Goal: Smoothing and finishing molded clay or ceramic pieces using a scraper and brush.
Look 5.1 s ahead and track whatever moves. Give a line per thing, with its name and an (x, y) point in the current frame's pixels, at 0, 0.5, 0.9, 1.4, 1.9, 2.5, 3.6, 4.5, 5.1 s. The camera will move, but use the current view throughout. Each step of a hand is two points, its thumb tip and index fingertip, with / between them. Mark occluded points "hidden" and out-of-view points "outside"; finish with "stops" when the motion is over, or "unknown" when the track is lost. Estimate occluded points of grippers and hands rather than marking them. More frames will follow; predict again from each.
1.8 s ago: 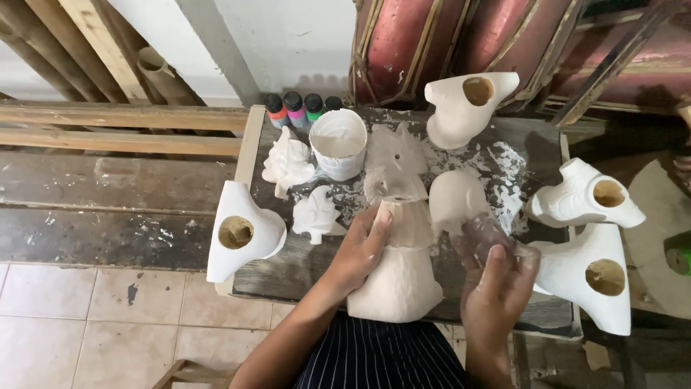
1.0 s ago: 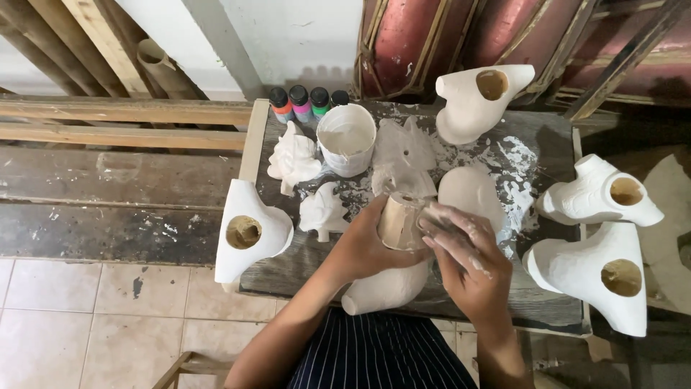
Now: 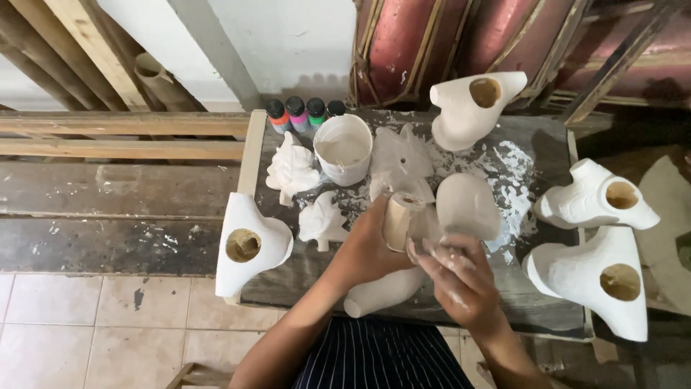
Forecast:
white puppet torso with tapered wooden base: (396, 257) (408, 268) (413, 263) (407, 258) (417, 265) (414, 267) (405, 267) (400, 266) (410, 271)
small piece of sandpaper: (417, 249) (434, 235) (438, 226) (429, 247) (443, 226) (438, 242) (409, 269) (427, 266) (419, 272)
left hand: (425, 258)/(404, 190) (451, 275)/(416, 217) (451, 268)/(410, 207) (439, 258)/(414, 197) (460, 273)/(422, 213) (451, 273)/(417, 212) (434, 278)/(423, 213) (428, 277)/(411, 202) (442, 285)/(431, 220)
right hand: (425, 260)/(419, 251) (449, 235)/(433, 236) (445, 226)/(432, 228) (439, 250)/(428, 244) (454, 223)/(437, 225) (457, 247)/(440, 246) (405, 272)/(408, 267) (435, 265)/(426, 266) (413, 274)/(417, 273)

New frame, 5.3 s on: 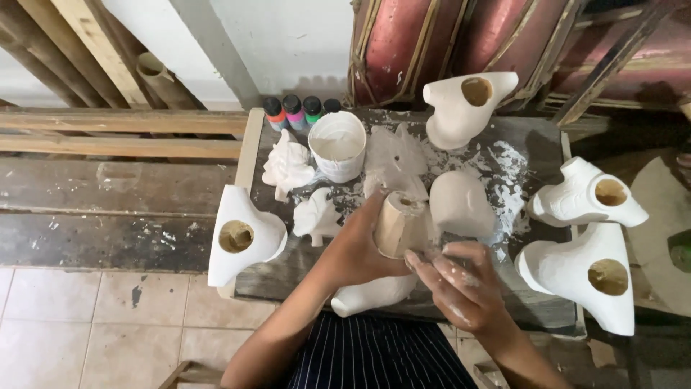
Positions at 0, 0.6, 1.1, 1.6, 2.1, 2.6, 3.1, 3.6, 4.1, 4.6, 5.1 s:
white puppet torso with tapered wooden base: (392, 257) (388, 258) (397, 255) (386, 253) (384, 247) (388, 257) (395, 261) (384, 249) (395, 255) (391, 246) (388, 243)
small piece of sandpaper: (419, 257) (421, 258) (402, 260) (421, 252) (432, 227) (421, 229) (425, 218) (418, 241) (427, 221) (424, 212) (421, 223)
left hand: (418, 266)/(393, 187) (413, 267)/(393, 185) (421, 265)/(408, 198) (409, 261)/(391, 187) (414, 255)/(410, 201) (415, 267)/(421, 214) (420, 268)/(428, 208) (409, 255)/(413, 204) (417, 264)/(422, 211) (414, 256)/(417, 200) (412, 249)/(414, 193)
right hand: (426, 260)/(412, 256) (434, 258)/(418, 257) (396, 263)/(398, 257) (427, 258)/(420, 252) (449, 226)/(435, 232) (430, 231)/(417, 235) (433, 222)/(428, 215) (428, 244)/(421, 238) (434, 225)/(441, 221) (439, 215)/(432, 214) (436, 225)/(424, 222)

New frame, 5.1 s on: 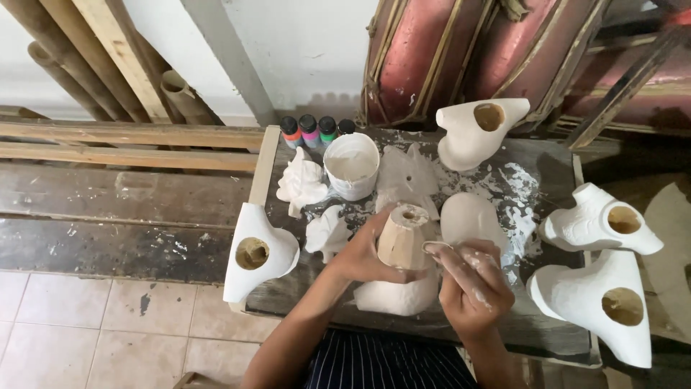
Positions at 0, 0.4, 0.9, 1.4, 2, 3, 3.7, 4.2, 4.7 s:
white puppet torso with tapered wooden base: (401, 266) (408, 265) (422, 274) (420, 284) (423, 266) (470, 241) (469, 240) (444, 216) (448, 231)
small piece of sandpaper: (433, 247) (441, 249) (451, 234) (458, 258) (495, 243) (547, 222) (521, 172) (462, 274) (441, 275)
left hand: (424, 273)/(427, 218) (427, 270)/(429, 215) (432, 285)/(442, 224) (435, 305)/(450, 235) (420, 273)/(409, 208) (384, 198)/(397, 229) (468, 325)/(477, 269) (446, 290)/(428, 241) (449, 300)/(431, 251)
right hand: (448, 250)/(437, 246) (450, 250)/(448, 245) (469, 234)/(455, 231) (466, 257)/(465, 254) (502, 249)/(492, 236) (492, 252)/(570, 218) (484, 225)/(516, 186) (464, 274)/(469, 271) (454, 278)/(448, 276)

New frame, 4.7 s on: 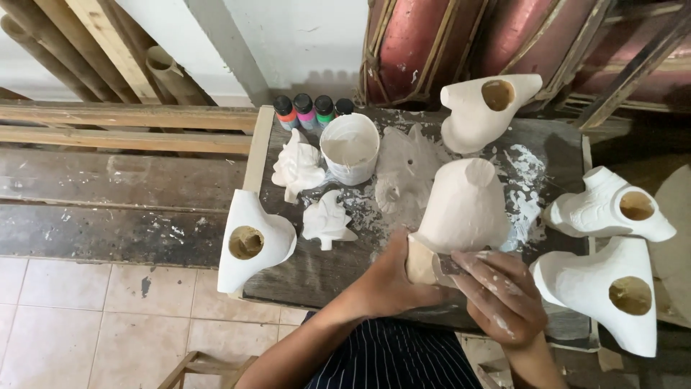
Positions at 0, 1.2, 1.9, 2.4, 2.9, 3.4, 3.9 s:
white puppet torso with tapered wooden base: (456, 221) (424, 213) (437, 280) (402, 263) (402, 259) (403, 254) (400, 252)
small piece of sandpaper: (448, 268) (497, 191) (473, 230) (457, 234) (445, 258) (439, 250) (433, 254)
left hand: (456, 296)/(436, 242) (442, 304)/(418, 216) (407, 359)/(412, 232) (387, 300)/(385, 249) (380, 296)/(403, 243) (388, 284)/(415, 245) (386, 289)/(408, 240)
right hand: (461, 272)/(455, 270) (435, 273)/(500, 191) (464, 321)/(477, 229) (431, 287)/(457, 226) (440, 267)/(443, 262) (447, 261)/(435, 250) (441, 278)/(432, 258)

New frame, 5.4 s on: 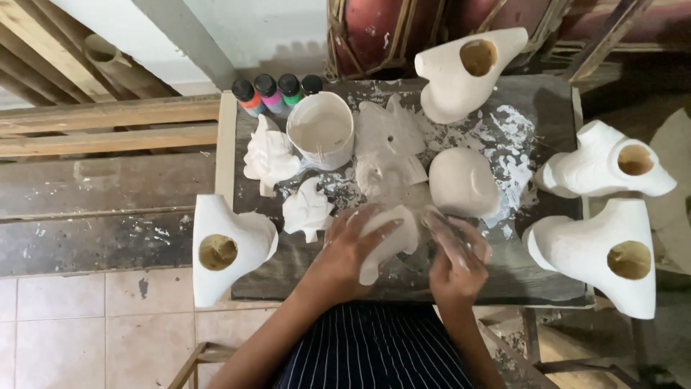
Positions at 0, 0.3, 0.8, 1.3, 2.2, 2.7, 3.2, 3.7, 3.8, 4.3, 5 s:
small piece of sandpaper: (431, 216) (427, 234) (428, 230) (429, 215) (425, 243) (431, 249) (432, 240) (437, 249) stops
white puppet torso with neck hole: (463, 73) (463, 73) (463, 73) (463, 73) (463, 73) (463, 73) (463, 73) (463, 73) (463, 73) (369, 50) (381, 47)
right hand: (445, 226)/(429, 222) (441, 257)/(431, 243) (440, 247)/(430, 233) (437, 223)/(426, 216) (437, 263)/(426, 250) (440, 258)/(427, 246) (430, 261)/(426, 244) (445, 236)/(449, 222) (460, 194)/(458, 177) (355, 75)/(372, 2) (358, 82)/(359, 9)

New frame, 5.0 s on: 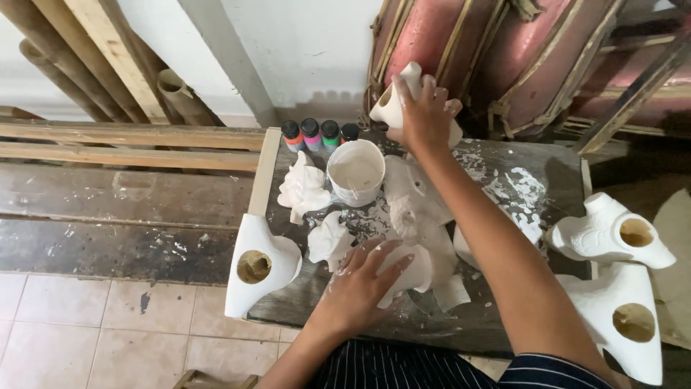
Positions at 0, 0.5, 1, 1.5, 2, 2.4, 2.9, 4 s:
white puppet torso with tapered wooden base: (407, 270) (411, 266) (412, 269) (411, 271) (410, 278) (404, 305) (398, 301) (406, 277)
small piece of sandpaper: (451, 293) (451, 293) (451, 293) (451, 293) (451, 293) (451, 293) (455, 287) (452, 278)
white puppet torso with neck hole: (412, 110) (480, 115) (496, 125) (490, 130) stops
left hand: (405, 297)/(409, 259) (403, 302)/(417, 262) (403, 301)/(412, 262) (402, 299)/(405, 258) (405, 330)/(414, 261) (400, 348)/(412, 277) (400, 334)/(401, 278) (410, 311)/(402, 261)
right hand: (389, 136)/(397, 79) (451, 134)/(497, 83) (460, 134)/(523, 96) (453, 139)/(517, 101) (556, 171)/(542, 170) (583, 282)/(568, 302) (454, 288)/(466, 283) (456, 291)/(443, 276)

